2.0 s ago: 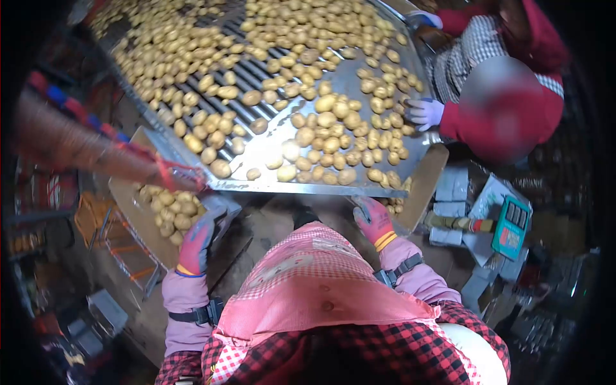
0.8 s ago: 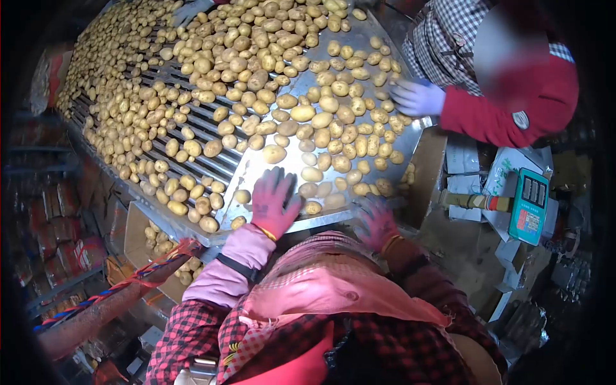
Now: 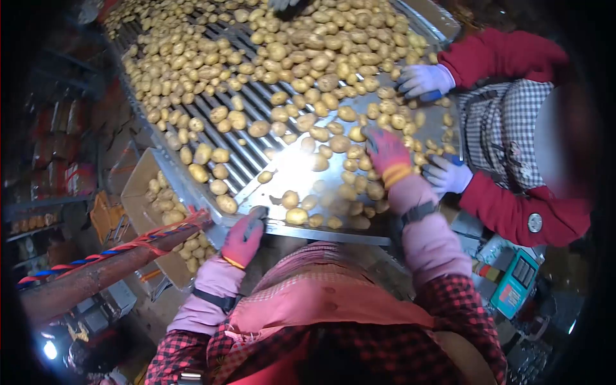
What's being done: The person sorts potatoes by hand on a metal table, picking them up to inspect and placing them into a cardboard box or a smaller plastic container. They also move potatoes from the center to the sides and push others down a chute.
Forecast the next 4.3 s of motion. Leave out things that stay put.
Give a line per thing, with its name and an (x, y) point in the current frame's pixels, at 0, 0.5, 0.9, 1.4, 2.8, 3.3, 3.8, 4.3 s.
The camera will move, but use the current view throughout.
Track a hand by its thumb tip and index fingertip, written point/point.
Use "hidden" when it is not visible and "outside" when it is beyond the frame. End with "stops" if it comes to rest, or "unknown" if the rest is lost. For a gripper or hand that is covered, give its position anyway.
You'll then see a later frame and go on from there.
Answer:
large round yellow potato: (360, 125) (374, 122) (327, 163) (254, 225) hidden hidden hidden hidden
large oval yellow potato: (296, 216) (296, 216) (279, 231) (257, 250) hidden hidden hidden hidden
left hand: (261, 225)/(260, 210) (251, 237)/(249, 221) (259, 236)/(274, 228) (206, 239)/(231, 229) (256, 203)/(269, 191) (255, 206)/(264, 200) (264, 224)/(273, 209) (258, 206)/(269, 198)
right hand: (367, 153)/(366, 134) (354, 128)/(352, 117) (307, 197)/(310, 166) (287, 172)/(282, 151) (327, 164)/(335, 147) (277, 44)/(284, 32) (296, 110)/(293, 93) (278, 69)/(272, 59)

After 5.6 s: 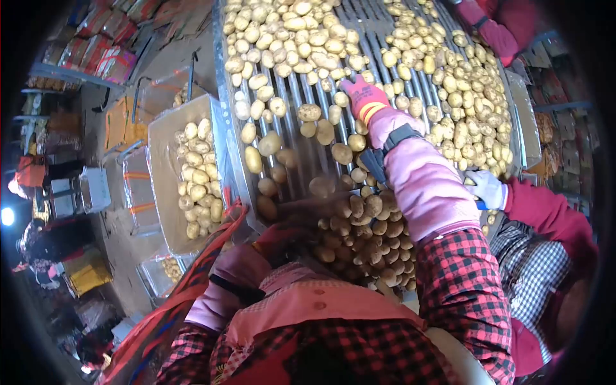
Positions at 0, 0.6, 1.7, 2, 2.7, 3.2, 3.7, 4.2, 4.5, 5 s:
small yellow potato: hidden (324, 195) (282, 262) (180, 287) hidden hidden hidden hidden hidden hidden
pair of small yellow potatoes: hidden hidden (368, 251) (227, 303) hidden hidden hidden hidden hidden hidden
left hand: (301, 230)/(312, 225) (325, 218)/(330, 196) (286, 271)/(298, 255) (177, 281)/(184, 276) (210, 319)/(215, 318) outside outside (337, 270)/(357, 253) (337, 269)/(356, 253) (323, 261)/(332, 242)
right hand: (355, 98)/(344, 84) (359, 188)/(360, 161) (393, 238)/(379, 232) (220, 280)/(213, 278) (315, 311)/(318, 288) (372, 318)/(385, 307) (345, 199)/(389, 184) (367, 312)/(370, 300) (383, 306)/(390, 296) (385, 199)/(393, 189)

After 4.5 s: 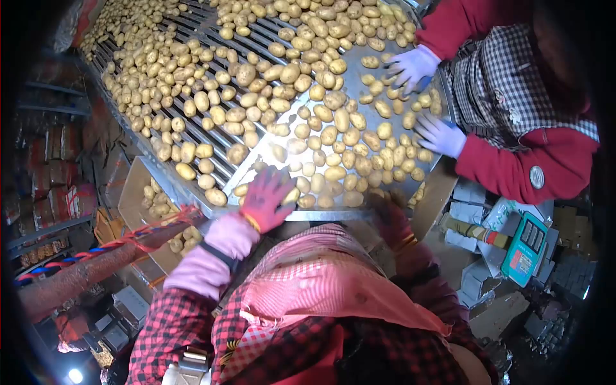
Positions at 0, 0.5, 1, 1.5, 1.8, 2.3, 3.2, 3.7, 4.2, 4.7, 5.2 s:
handful of small potatoes: hidden hidden (227, 200) (236, 197) (242, 195) (252, 191) (245, 202) (241, 207) (260, 225) (210, 250) hidden
large blemished potato: (237, 153) (237, 153) (237, 153) (237, 153) (237, 153) (237, 153) (237, 153) (237, 153) (237, 153) (221, 162) hidden
left hand: (288, 203)/(290, 178) (262, 201)/(262, 182) (222, 189)/(239, 180) (228, 213)/(237, 200) (238, 212)/(248, 200) (247, 181)/(255, 163) (233, 171)/(243, 161) (234, 196)/(243, 185) (246, 204)/(273, 202) (195, 240)/(211, 225) (200, 314)/(199, 309)
right hand: (374, 214)/(373, 199) (292, 122)/(296, 110) (285, 98)/(279, 86) (291, 111)/(280, 100) (292, 88)/(280, 72) (284, 90)/(284, 86) (261, 123)/(261, 114) (250, 128)/(242, 117) (280, 215)/(271, 193) (224, 172)/(213, 162) (162, 271)/(163, 273)

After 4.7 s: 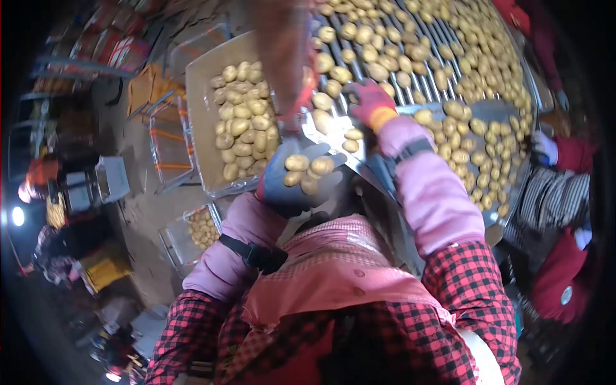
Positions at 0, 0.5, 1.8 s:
left hand: (300, 148)/(326, 147) (189, 235)/(191, 229) (388, 139)/(387, 126)
right hand: (353, 109)/(347, 92) (223, 156)/(214, 161) (459, 232)/(458, 225)

